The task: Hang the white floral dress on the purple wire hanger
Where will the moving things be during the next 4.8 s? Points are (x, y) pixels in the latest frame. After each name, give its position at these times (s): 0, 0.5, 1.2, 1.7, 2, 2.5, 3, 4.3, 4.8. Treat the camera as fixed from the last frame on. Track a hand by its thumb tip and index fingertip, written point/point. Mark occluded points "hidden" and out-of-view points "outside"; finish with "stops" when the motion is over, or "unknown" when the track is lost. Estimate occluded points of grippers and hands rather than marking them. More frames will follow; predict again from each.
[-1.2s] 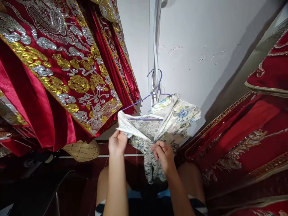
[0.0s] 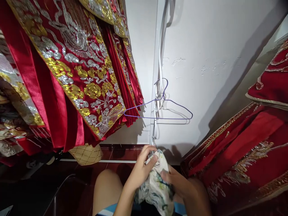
white floral dress: (157, 181) (154, 157) (158, 150) (158, 153) (158, 152) (156, 152) (168, 148) (167, 143) (177, 135)
purple wire hanger: (161, 108) (161, 108) (161, 108) (161, 108) (176, 112) (174, 113) (169, 109) (165, 105) (179, 94)
left hand: (156, 156)/(159, 154) (135, 158)/(130, 166) (136, 131)/(136, 136) (142, 126)/(140, 127) (145, 122)/(145, 126) (147, 121)/(146, 125) (144, 116)/(141, 119) (128, 122)/(124, 114) (137, 116)/(131, 98)
right hand: (160, 169)/(151, 170) (168, 128)/(161, 116) (182, 132)/(180, 131) (178, 138)/(176, 138) (179, 137)/(178, 138) (177, 138)/(176, 140) (200, 123)/(203, 112) (209, 120)/(193, 121) (240, 117)/(224, 114)

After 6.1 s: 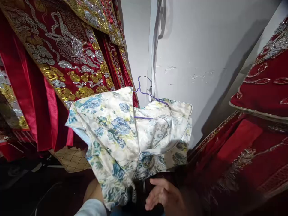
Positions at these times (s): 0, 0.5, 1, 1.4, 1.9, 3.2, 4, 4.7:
white floral dress: hidden hidden hidden (137, 146) (142, 141) (146, 140) (147, 139) (144, 139)
right hand: (163, 194)/(149, 183) (161, 184)/(150, 182) (153, 172)/(150, 172) (146, 157)/(148, 165) (149, 166)/(152, 178) (151, 166)/(154, 168) (147, 164)/(152, 172) (156, 125)/(155, 127)

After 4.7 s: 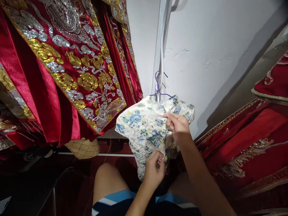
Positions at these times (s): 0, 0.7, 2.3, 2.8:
white floral dress: (152, 129) (156, 130) (158, 178) (148, 164)
left hand: (164, 159)/(164, 164) (158, 110)/(160, 111) (158, 165)/(161, 164) (130, 163)/(132, 162)
right hand: (165, 114)/(164, 117) (160, 113)/(160, 117) (160, 187)/(156, 175) (166, 143)/(172, 145)

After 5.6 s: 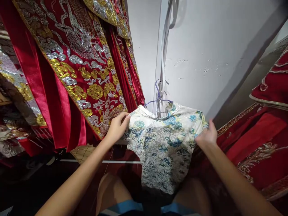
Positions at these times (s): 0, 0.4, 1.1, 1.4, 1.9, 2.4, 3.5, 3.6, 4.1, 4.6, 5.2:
white floral dress: (166, 144) (167, 139) (121, 181) (159, 142) (158, 141) (158, 139) (164, 137) (164, 136) (162, 135) (154, 137) (173, 139)
purple wire hanger: (159, 105) (142, 104) (132, 153) (177, 106) (166, 110) (163, 109) stops
left hand: (130, 115)/(132, 117) (138, 112)/(135, 116) (156, 128)/(160, 139) (122, 130)/(138, 130) (144, 156)/(140, 147) (150, 159)/(146, 150) (163, 162)/(163, 165) (162, 158)/(163, 160) (166, 109)/(166, 111) (118, 121)/(117, 123) (146, 146)/(146, 147)
right hand: (206, 114)/(192, 115) (203, 102)/(190, 100) (174, 149)/(174, 160) (210, 121)/(204, 125) (213, 134)/(213, 130) (163, 158)/(164, 170) (167, 110)/(164, 117) (167, 112)/(163, 120) (166, 118)/(165, 125) (159, 149)/(161, 159) (174, 153)/(175, 165)

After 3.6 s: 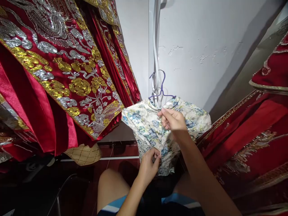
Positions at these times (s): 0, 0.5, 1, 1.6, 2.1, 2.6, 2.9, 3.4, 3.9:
white floral dress: (160, 132) (157, 131) (149, 134) (170, 134) (160, 170) (170, 172) (156, 155) (149, 146) (152, 147)
purple wire hanger: (162, 97) (162, 97) (162, 97) (162, 97) (162, 97) (162, 97) (162, 97) (162, 97) (171, 106)
left hand: (159, 154)/(160, 155) (160, 104)/(160, 105) (111, 119)/(110, 121) (143, 143)/(143, 144) (160, 149)/(161, 154) (160, 196)/(160, 192) (128, 160)/(127, 164) (119, 140)/(120, 143) (138, 115)/(137, 120)
right hand: (161, 107)/(158, 115) (161, 112)/(160, 120) (155, 145)/(157, 156) (171, 148)/(173, 159) (157, 168)/(156, 158) (170, 160)/(169, 158) (166, 127)/(168, 123) (171, 120)/(172, 123) (174, 126)/(181, 130)

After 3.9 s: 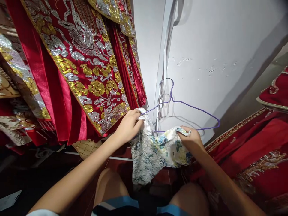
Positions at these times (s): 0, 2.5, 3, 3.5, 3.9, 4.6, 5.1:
white floral dress: (153, 150) hidden hidden (149, 145) (148, 143) (157, 139) (161, 139)
purple wire hanger: (176, 113) hidden hidden (161, 109) stops

